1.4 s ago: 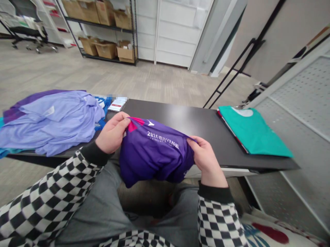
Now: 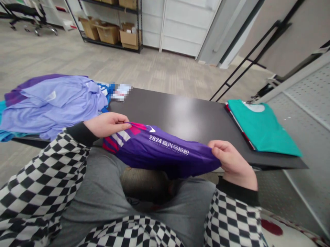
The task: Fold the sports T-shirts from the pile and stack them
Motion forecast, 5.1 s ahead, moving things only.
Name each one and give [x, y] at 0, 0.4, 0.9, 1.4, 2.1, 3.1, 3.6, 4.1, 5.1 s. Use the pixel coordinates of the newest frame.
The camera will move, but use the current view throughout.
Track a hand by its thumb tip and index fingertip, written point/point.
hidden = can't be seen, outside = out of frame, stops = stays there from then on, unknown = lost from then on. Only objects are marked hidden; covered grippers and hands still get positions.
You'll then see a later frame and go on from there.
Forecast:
purple T-shirt with pink striped sleeve: [162, 152] [164, 151] [175, 134] [176, 134] [182, 136] [195, 132] [195, 132] [195, 132] [178, 132]
left hand: [133, 129]/[126, 132] [133, 138]/[127, 140] [156, 105]/[156, 95] [158, 133]/[158, 122] [156, 124]/[155, 115] [207, 149]/[208, 148] [274, 231]/[248, 188] [253, 232]/[245, 204] [220, 129]/[219, 121]
right hand: [208, 148]/[211, 155] [202, 146]/[205, 148] [204, 117]/[210, 109] [193, 132]/[198, 126] [227, 123]/[227, 122] outside/[317, 150] outside outside/[327, 155] unknown

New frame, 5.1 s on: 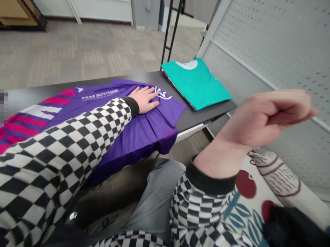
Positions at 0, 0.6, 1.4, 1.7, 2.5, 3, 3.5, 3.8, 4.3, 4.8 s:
purple T-shirt with pink striped sleeve: [111, 130] [110, 128] [105, 131] [105, 129] [97, 123] [102, 125] [116, 127] [121, 134] [119, 132] [122, 131]
left hand: [160, 104]/[159, 94] [160, 95]/[162, 88] [95, 100]/[92, 89] [155, 99]/[155, 91] [175, 93]/[176, 92] [173, 86]/[174, 88] [186, 82]/[188, 81] [175, 87]/[178, 81] [116, 100]/[108, 91] [149, 96]/[143, 85]

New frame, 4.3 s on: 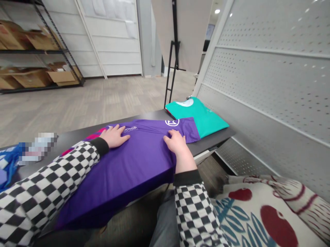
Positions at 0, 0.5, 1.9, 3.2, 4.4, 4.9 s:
purple T-shirt with pink striped sleeve: [131, 161] [134, 161] [130, 157] [128, 160] [122, 161] [119, 164]
left hand: [130, 133]/[124, 126] [156, 128]/[151, 119] [46, 158]/[52, 157] [59, 171]/[48, 161] [48, 240]/[51, 241] [71, 219]/[77, 215]
right hand: [165, 136]/[166, 133] [171, 134]/[173, 130] [132, 149]/[133, 145] [133, 148]/[133, 145] [134, 148]/[131, 145] [136, 145]/[132, 141]

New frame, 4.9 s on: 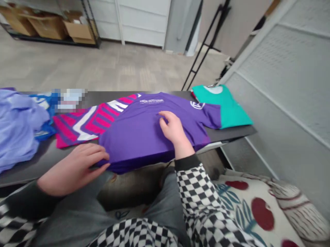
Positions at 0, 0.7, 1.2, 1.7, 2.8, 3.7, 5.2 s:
purple T-shirt with pink striped sleeve: [147, 132] [148, 132] [146, 130] [154, 128] [164, 132] [164, 130] [162, 126]
left hand: [108, 163]/[112, 162] [104, 163]/[107, 159] [89, 141]/[88, 137] [61, 115]/[56, 117] [157, 92]/[151, 94] [127, 104]/[129, 104] [127, 101]/[127, 101]
right hand: [164, 119]/[159, 115] [199, 109]/[196, 109] [187, 104]/[182, 103] [166, 111]/[165, 109] [176, 112]/[175, 111] [167, 122]/[166, 115] [125, 165]/[124, 170]

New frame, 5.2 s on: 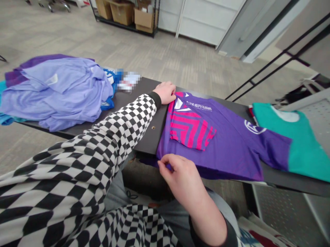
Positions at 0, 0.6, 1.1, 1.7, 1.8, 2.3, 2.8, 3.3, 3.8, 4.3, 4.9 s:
right hand: [161, 163]/[160, 168] [155, 163]/[153, 153] [172, 163]/[165, 163] [167, 162]/[172, 174] [169, 162]/[171, 172] [176, 165]/[173, 171] [175, 172]/[174, 166] [163, 172]/[162, 170] [197, 154]/[197, 159] [217, 129]/[218, 133] [225, 125]/[225, 125]

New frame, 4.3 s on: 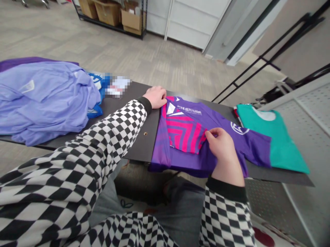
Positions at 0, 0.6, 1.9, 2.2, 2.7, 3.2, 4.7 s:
purple T-shirt with pink striped sleeve: [196, 139] [196, 138] [188, 140] [189, 143] [194, 144] [183, 138] [183, 138]
left hand: [165, 101]/[165, 100] [165, 99]/[166, 100] [181, 119]/[180, 107] [179, 119]/[179, 107] [177, 120]/[183, 116] [176, 114]/[182, 117] [174, 108]/[176, 107]
right hand: [206, 131]/[208, 135] [214, 127]/[213, 127] [237, 132]/[248, 125] [267, 160]/[275, 162] [258, 141]/[256, 144] [172, 145]/[171, 141] [208, 109]/[207, 111]

